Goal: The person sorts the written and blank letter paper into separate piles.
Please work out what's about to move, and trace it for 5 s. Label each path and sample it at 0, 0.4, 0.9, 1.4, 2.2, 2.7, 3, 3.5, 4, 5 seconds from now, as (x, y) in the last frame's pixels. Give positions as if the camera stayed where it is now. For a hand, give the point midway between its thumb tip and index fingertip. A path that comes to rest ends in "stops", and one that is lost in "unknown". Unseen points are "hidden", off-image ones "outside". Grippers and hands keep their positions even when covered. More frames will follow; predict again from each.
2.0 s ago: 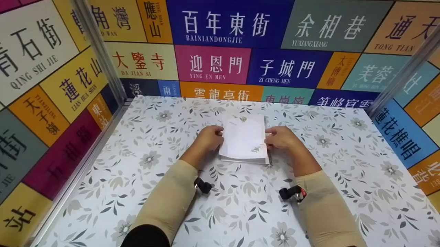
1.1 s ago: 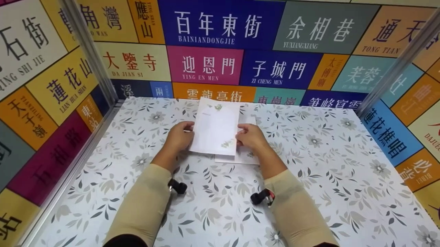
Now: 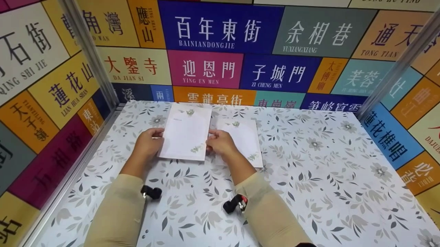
written floral letter sheet: (186, 132) (183, 137) stops
left hand: (167, 132) (165, 137) (164, 137) (178, 129) (214, 127) (231, 132) (234, 145) (234, 151) stops
right hand: (212, 133) (209, 136) (208, 137) (221, 134) (255, 131) (260, 134) (256, 146) unknown

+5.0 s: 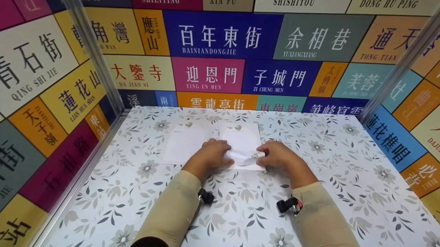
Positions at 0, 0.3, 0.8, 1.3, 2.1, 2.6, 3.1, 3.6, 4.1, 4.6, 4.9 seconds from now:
blank floral letter sheet: (241, 145) (241, 145) (242, 145) (241, 143) (254, 143) (273, 143) (289, 144) (302, 147) (304, 152) stops
left hand: (236, 152) (236, 148) (226, 141) (224, 142) (237, 138) (255, 140) (270, 140) (282, 147) (285, 151) stops
right hand: (261, 153) (261, 150) (265, 145) (265, 144) (279, 141) (297, 143) (313, 144) (327, 147) (328, 153) (330, 153) (326, 147)

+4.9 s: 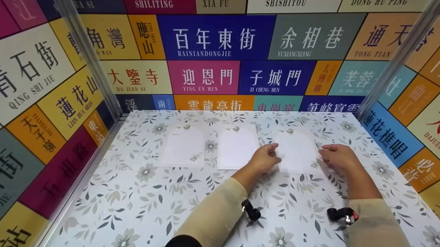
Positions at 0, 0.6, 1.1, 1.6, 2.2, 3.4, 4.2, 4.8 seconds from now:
left hand: (284, 148) (263, 138) (239, 132) (229, 130) (235, 144) (237, 153) (236, 152) (236, 150)
right hand: (324, 145) (302, 139) (280, 136) (259, 134) (252, 147) (254, 155) (255, 153) (257, 150)

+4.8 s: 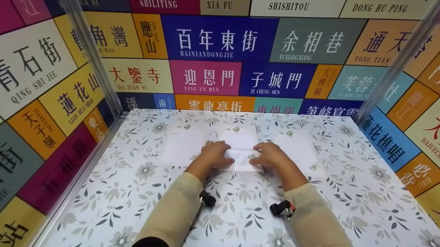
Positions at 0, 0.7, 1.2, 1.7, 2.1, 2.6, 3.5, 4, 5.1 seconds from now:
blank floral letter sheet: (239, 145) (241, 144) (240, 144) (245, 138) (259, 138) (282, 139) (299, 150) (300, 154) (300, 154)
left hand: (236, 150) (225, 142) (226, 141) (230, 137) (242, 138) (263, 140) (283, 150) (283, 152) (246, 134)
right hand: (256, 151) (264, 144) (264, 144) (270, 139) (284, 139) (307, 141) (325, 152) (325, 154) (281, 139)

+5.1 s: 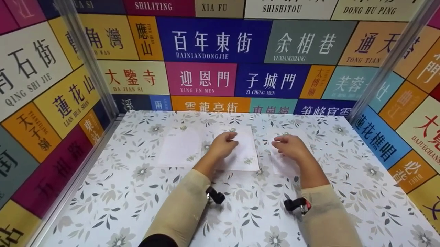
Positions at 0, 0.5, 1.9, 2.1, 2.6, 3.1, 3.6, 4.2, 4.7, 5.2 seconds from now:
written floral letter sheet: (240, 150) (240, 150) (240, 150) (240, 150) (235, 148) (235, 147) (236, 146) (236, 146) (237, 146) (234, 143)
left hand: (242, 134) (221, 133) (230, 153) (230, 153) (231, 154) (230, 154) (231, 153) (231, 154) (226, 145) (219, 142)
right hand: (277, 138) (261, 135) unknown

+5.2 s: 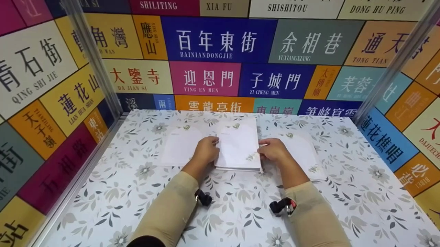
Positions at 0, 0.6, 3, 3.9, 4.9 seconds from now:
written floral letter sheet: (237, 143) (223, 138) (183, 147) stops
left hand: (222, 141) (206, 136) (187, 133) (221, 133) (238, 149)
right hand: (262, 144) (248, 138) (222, 135) (255, 131) (253, 147)

